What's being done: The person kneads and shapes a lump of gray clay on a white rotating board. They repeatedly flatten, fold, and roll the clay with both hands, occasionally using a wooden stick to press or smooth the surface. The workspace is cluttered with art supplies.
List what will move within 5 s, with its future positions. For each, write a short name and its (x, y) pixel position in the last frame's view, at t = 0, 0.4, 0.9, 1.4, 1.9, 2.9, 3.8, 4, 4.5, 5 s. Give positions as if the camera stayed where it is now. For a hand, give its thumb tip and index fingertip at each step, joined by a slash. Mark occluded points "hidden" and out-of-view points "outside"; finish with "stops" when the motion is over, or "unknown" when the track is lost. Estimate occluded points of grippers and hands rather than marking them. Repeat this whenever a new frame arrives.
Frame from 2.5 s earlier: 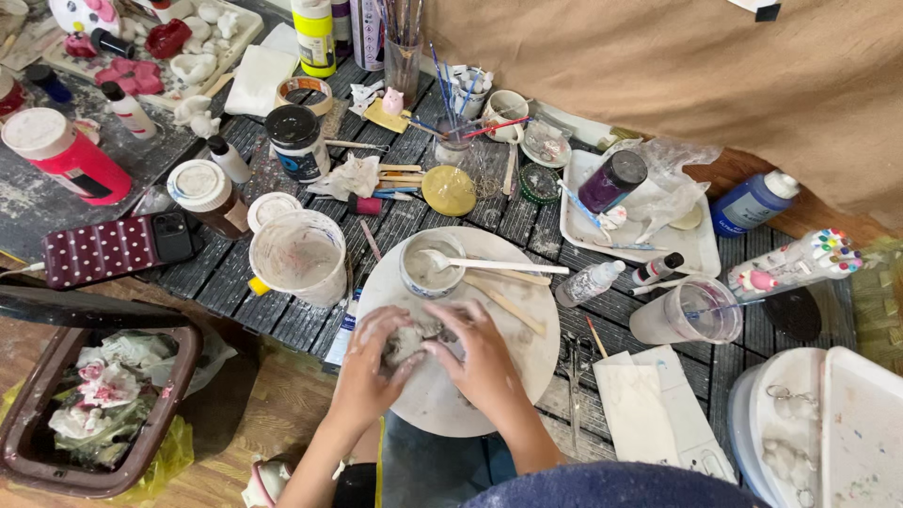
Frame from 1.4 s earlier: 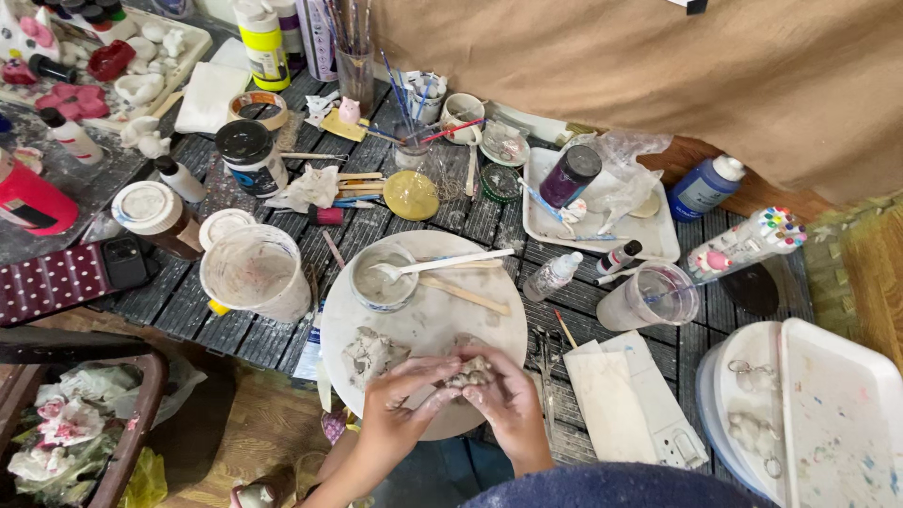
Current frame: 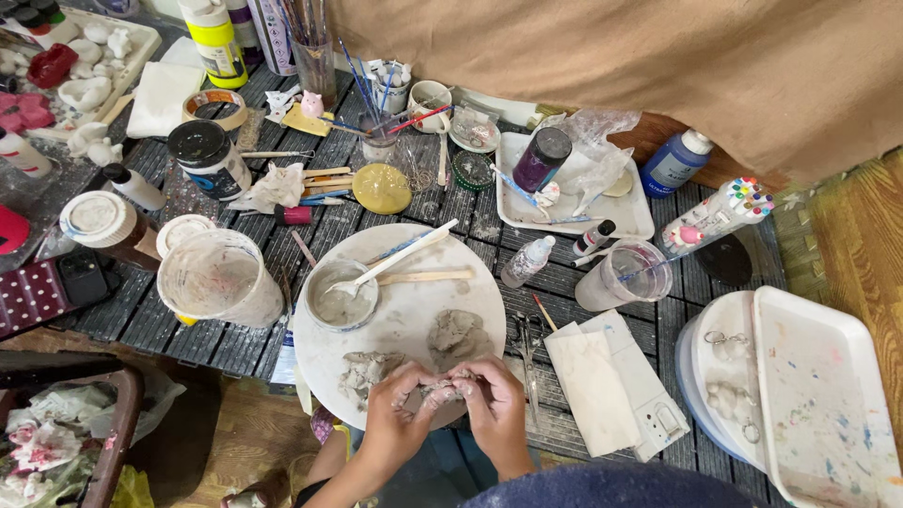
rounded dark gray clay lump: (457, 336) (457, 336) (457, 336) (457, 336) (457, 336) (457, 336) (465, 346) (466, 346) (460, 355) (446, 354)
small flattened gray clay piece: (442, 389) (456, 376) (469, 374) (468, 375) (474, 388) (458, 383) (459, 345) (460, 346) hidden hidden
left hand: (446, 394)/(438, 381) (445, 383)/(448, 369) (455, 402)/(448, 349) (454, 390)/(444, 363) (460, 400)/(458, 380) (449, 397)/(449, 374) (447, 367)/(445, 343) (445, 368)/(443, 345) (440, 369)/(444, 349) (401, 383)/(398, 351)
right hand: (461, 378)/(458, 371) (468, 382)/(462, 362) (475, 379)/(480, 364) (464, 403)/(474, 364) (462, 398)/(468, 383) (473, 391)/(473, 379) (476, 351)/(471, 325) (479, 351)/(482, 328) (476, 358)/(467, 340) (473, 342)/(476, 321)

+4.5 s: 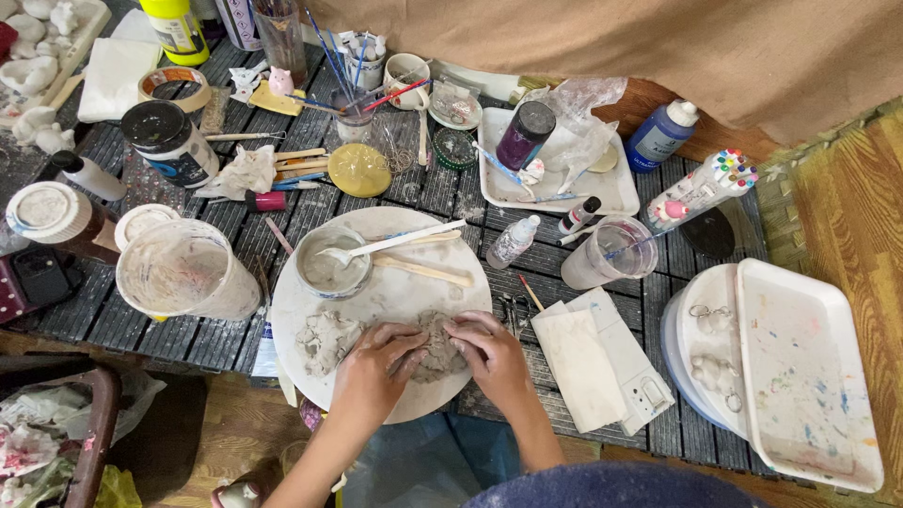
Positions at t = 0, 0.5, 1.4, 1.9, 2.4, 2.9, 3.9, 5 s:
rounded dark gray clay lump: (437, 346) (418, 350) (400, 356) stops
ragged light gray clay lump: (327, 340) (327, 340) (332, 346) (355, 342) (334, 313) stops
left hand: (419, 359)/(422, 338) (378, 376)/(374, 343) (358, 356)/(336, 317) (370, 366)/(354, 322) (378, 379)/(376, 351) (417, 397)/(413, 371) (408, 403)/(399, 367) (398, 391)/(396, 353)
right hand: (456, 345)/(447, 327) (452, 330)/(454, 308) (372, 350)/(366, 333) (451, 340)/(446, 330) (466, 360)/(464, 343) (433, 385)/(434, 370) (443, 377)/(441, 368) (402, 371)/(415, 356)

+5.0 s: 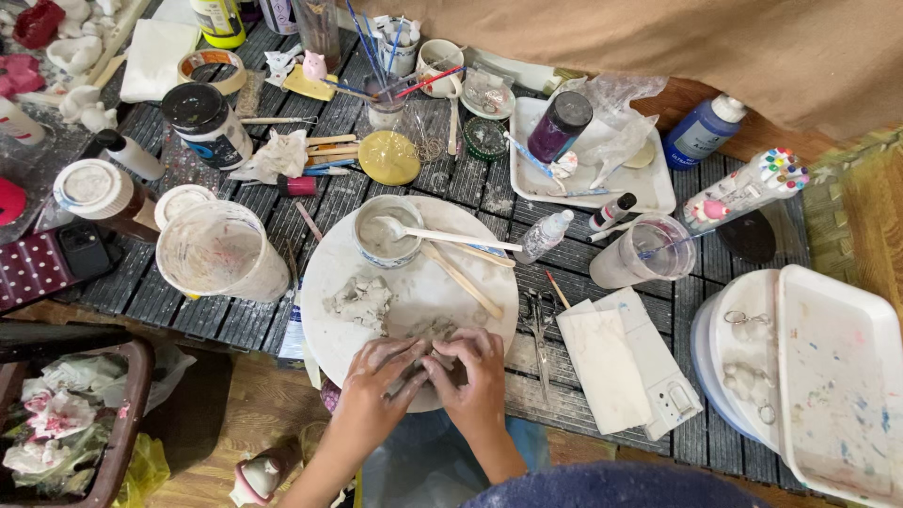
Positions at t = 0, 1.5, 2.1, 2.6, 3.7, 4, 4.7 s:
rounded dark gray clay lump: (432, 347) (440, 350) (443, 349) (427, 355) (425, 364) (425, 368) (433, 369)
left hand: (422, 380)/(421, 342) (381, 373)/(382, 344) (416, 385)/(394, 335) (423, 390)/(397, 347) (429, 385)/(411, 331) (427, 391)/(412, 336) (448, 407)/(427, 342)
right hand: (426, 360)/(440, 346) (413, 336)/(409, 301) (479, 326)/(487, 289) (430, 356)/(444, 332) (429, 369)/(451, 351) (425, 370)/(450, 348) (445, 337)/(452, 331)

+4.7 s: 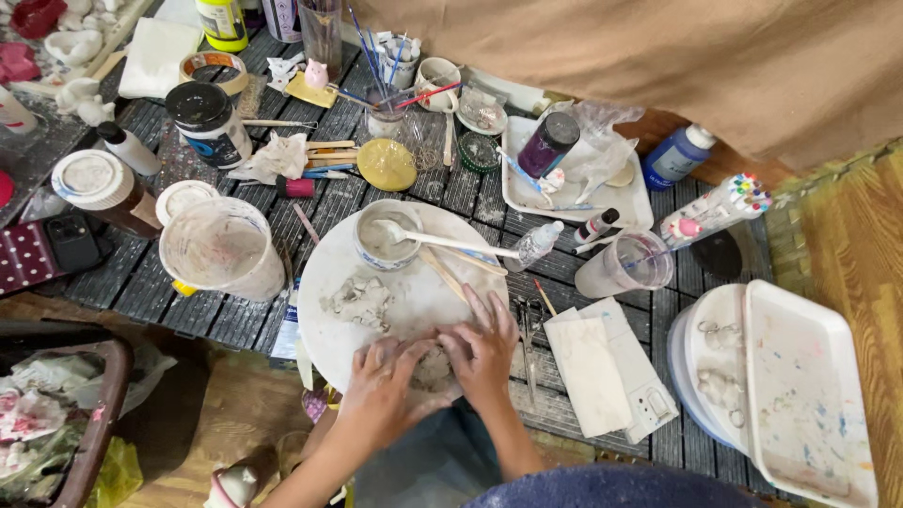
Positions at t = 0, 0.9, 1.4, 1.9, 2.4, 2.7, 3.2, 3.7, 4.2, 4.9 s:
rounded dark gray clay lump: (430, 365) (415, 359) (445, 345) (461, 336) (474, 339) (472, 341) (477, 343) (478, 343) (474, 343) (460, 347)
left hand: (444, 402)/(425, 340) (403, 398)/(400, 372) (418, 366)/(416, 349) (422, 376)/(420, 360) (450, 396)/(458, 335) (465, 376)/(467, 329) (467, 372)/(467, 327) (469, 363)/(467, 325) (470, 370)/(469, 325) (462, 373)/(456, 331)
right hand: (442, 336)/(448, 330) (424, 345)/(416, 301) (431, 388)/(458, 335) (441, 353)/(460, 333) (483, 380)/(481, 321) (482, 368)/(480, 322) (479, 360)/(481, 325) (477, 372)/(481, 323) (475, 348)/(483, 328) (474, 366)/(467, 329)

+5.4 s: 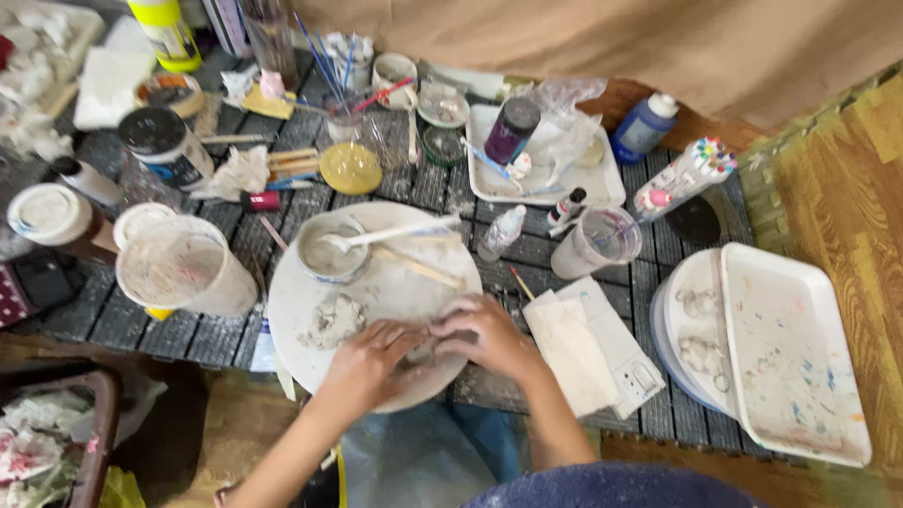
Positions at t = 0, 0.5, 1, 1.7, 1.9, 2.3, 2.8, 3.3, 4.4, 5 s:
rounded dark gray clay lump: (420, 349) (416, 351) (409, 347) (389, 358) (393, 355) (388, 353) (392, 353) (396, 354) (398, 343) (401, 343)
left hand: (423, 371)/(420, 336) (420, 378)/(404, 325) (409, 371)/(402, 324) (404, 376)/(394, 329) (416, 366)/(401, 333) (411, 355)/(400, 335) (437, 375)/(412, 331) (417, 363)/(412, 353) (366, 370)/(358, 340) (316, 314)/(309, 306)
right hand: (442, 351)/(437, 335) (440, 356)/(430, 325) (419, 353)/(417, 325) (412, 350)/(408, 342) (413, 328)/(411, 325) (427, 316)/(420, 315) (429, 314)/(422, 315) (433, 299)/(429, 299) (400, 334)/(393, 310) (405, 335)/(400, 315)

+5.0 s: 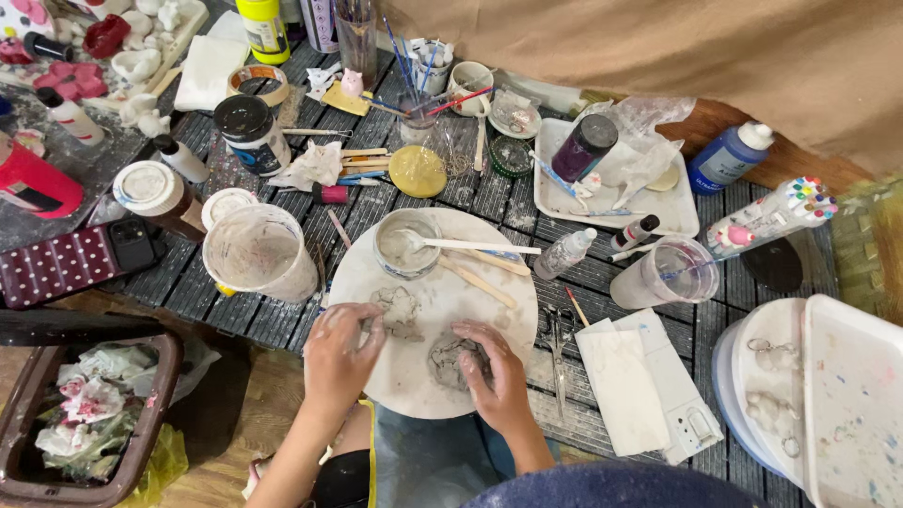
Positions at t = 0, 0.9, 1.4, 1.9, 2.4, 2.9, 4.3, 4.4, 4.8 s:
rounded dark gray clay lump: (456, 360) (473, 359) (491, 361) (483, 361) (471, 358) (464, 366) (455, 370) (456, 370) (444, 372)
ragged light gray clay lump: (395, 310) (395, 310) (395, 310) (395, 310) (395, 310) (395, 310) (395, 310) (395, 310) (414, 311)
left hand: (379, 320)/(373, 312) (398, 363)/(379, 315) (485, 394)/(477, 329) (435, 381)/(456, 340) (399, 372)/(399, 335) (407, 366)/(402, 341) (440, 412)/(403, 355) (419, 408)/(405, 362) (417, 337)/(401, 282)
right hand: (461, 353)/(458, 331) (456, 371)/(468, 332) (505, 340)/(491, 318) (540, 337)/(525, 309) (450, 356)/(457, 343) (509, 359)/(501, 329) (429, 413)/(447, 380) (448, 393)/(464, 361) (418, 402)/(446, 336)

